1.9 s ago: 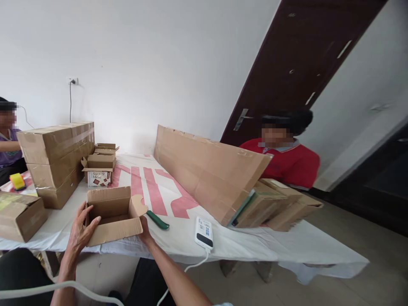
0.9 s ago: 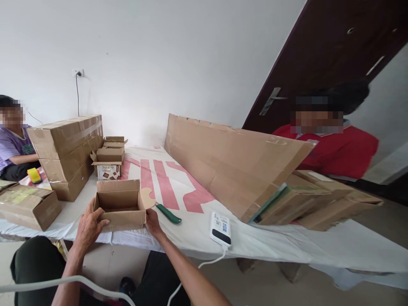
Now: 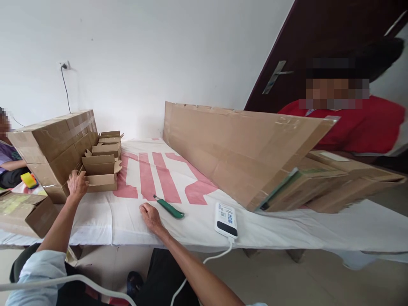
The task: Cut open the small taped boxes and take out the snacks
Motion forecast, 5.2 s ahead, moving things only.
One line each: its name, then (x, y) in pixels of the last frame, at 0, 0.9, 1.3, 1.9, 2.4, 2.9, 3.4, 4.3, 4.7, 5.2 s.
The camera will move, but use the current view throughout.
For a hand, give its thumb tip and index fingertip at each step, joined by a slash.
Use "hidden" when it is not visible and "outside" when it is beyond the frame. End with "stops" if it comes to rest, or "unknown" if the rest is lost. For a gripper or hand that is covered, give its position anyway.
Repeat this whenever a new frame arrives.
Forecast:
small cardboard box with yellowish tape: (27, 215) (27, 215) (27, 215) (27, 215) (27, 215) (25, 220) (26, 222) (62, 219) (86, 220) (117, 217)
left hand: (87, 181)/(87, 173) (104, 191)/(104, 184) (104, 210)/(107, 202) (99, 237)/(94, 255) (58, 233)/(50, 225) (38, 221)/(26, 214) (40, 218)/(28, 212) (36, 209)/(33, 208) (64, 219)/(60, 212) (90, 212)/(92, 209)
right hand: (141, 207)/(142, 213) (158, 206)/(158, 202) (167, 210)/(168, 209) stops

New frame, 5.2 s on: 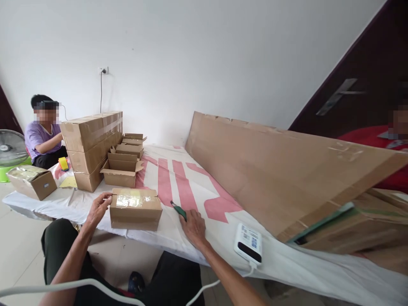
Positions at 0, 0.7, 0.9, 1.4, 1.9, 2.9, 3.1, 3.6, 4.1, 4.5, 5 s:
green utility knife: (180, 212) (181, 211) (181, 211) (181, 211) (165, 203) (159, 193) (140, 200) (129, 204) (128, 203) (126, 202) (135, 200)
left hand: (113, 198)/(113, 196) (118, 197)/(115, 194) (120, 198)/(118, 194) (122, 200)/(120, 195) (119, 205)/(119, 200) (116, 210)/(117, 204) stops
right hand: (183, 215)/(184, 216) (183, 214)/(184, 215) (183, 215)/(184, 215) (184, 216)/(185, 217) (166, 206)/(162, 208) (161, 197)/(160, 194) (147, 204)/(141, 201) (138, 205)/(131, 204) (137, 203)/(130, 204) (136, 201)/(134, 203) (144, 199)/(147, 203)

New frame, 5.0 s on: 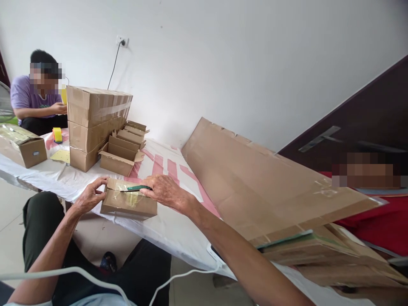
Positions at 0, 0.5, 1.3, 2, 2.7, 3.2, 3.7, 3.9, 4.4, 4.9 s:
green utility knife: (137, 188) (184, 182) hidden hidden hidden (180, 218) stops
left hand: (109, 193)/(113, 187) (111, 190)/(114, 179) (110, 201)/(112, 171) (111, 198)/(114, 173) (111, 177)/(111, 167) (114, 194)/(108, 174) (113, 198)/(102, 177) (113, 198)/(102, 177) (113, 192)/(107, 174) (111, 197)/(117, 187)
right hand: (141, 188)/(143, 192) (185, 186)/(177, 182) (157, 191)/(157, 185) (140, 182)/(138, 175) (156, 184)/(155, 174) (156, 194)/(162, 183) (158, 201)/(166, 189) (157, 199)/(165, 188) (157, 194)/(155, 184) (137, 200)/(138, 198)

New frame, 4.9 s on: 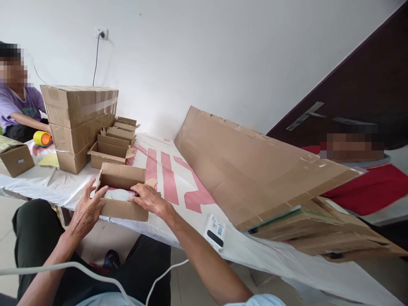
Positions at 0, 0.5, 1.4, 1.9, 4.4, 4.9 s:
small cardboard box with yellowish tape: (122, 195) (122, 198) (122, 199) (122, 198) (132, 194) (132, 194)
pink and white snack packet: (118, 195) (117, 198) (115, 197) (120, 189) (134, 157) (136, 148)
left hand: (102, 199)/(107, 189) (100, 208)/(99, 192) (103, 208)/(100, 189) (104, 202)/(97, 183) (124, 167)/(117, 162) (126, 157)/(119, 154)
right hand: (130, 199)/(131, 196) (130, 207)/(130, 199) (122, 208)/(119, 196) (126, 197)/(123, 180) unknown

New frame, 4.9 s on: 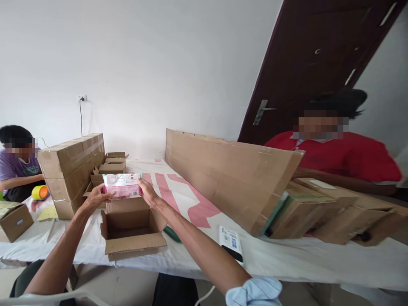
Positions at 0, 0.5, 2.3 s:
pink and white snack packet: (122, 185) (122, 183) (93, 213)
left hand: (118, 194)/(113, 191) (117, 194)/(113, 190) (89, 217)/(84, 207)
right hand: (136, 177)/(128, 180) (134, 183)/(130, 177) (144, 258)/(151, 254)

